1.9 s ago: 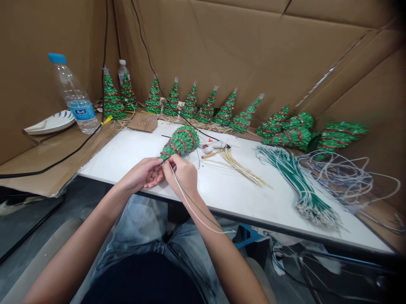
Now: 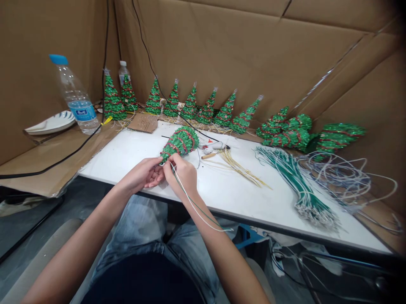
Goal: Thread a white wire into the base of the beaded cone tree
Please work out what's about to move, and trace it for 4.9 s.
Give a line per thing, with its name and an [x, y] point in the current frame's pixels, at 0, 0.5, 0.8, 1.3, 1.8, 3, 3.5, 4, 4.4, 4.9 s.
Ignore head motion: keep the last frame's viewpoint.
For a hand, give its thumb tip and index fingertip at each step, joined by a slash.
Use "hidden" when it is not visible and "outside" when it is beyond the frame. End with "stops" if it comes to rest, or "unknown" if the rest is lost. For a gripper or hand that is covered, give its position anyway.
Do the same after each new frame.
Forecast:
left hand: [165, 158]/[164, 174] [168, 160]/[166, 172] [169, 162]/[166, 175] [167, 161]/[162, 179] [162, 157]/[158, 177] stops

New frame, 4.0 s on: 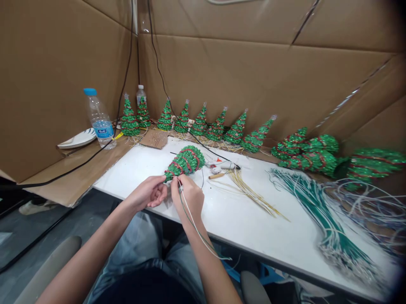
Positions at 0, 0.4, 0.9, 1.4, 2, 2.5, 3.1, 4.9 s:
white and green wire pair: [195, 226] [194, 222] [194, 224] [194, 223] [193, 226] [192, 233] [193, 234] [196, 236]
left hand: [169, 176]/[164, 195] [169, 176]/[163, 196] [167, 176]/[162, 196] [168, 177]/[163, 197] [170, 175]/[169, 187] [170, 176]/[166, 192] [175, 180]/[169, 195] unknown

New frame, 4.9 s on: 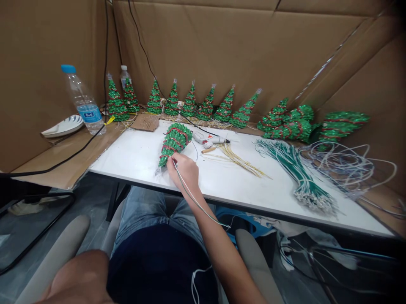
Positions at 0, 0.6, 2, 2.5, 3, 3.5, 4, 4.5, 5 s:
white and green wire pair: [195, 200] [195, 200] [198, 188] [198, 191] [198, 191] [196, 190] [196, 193] stops

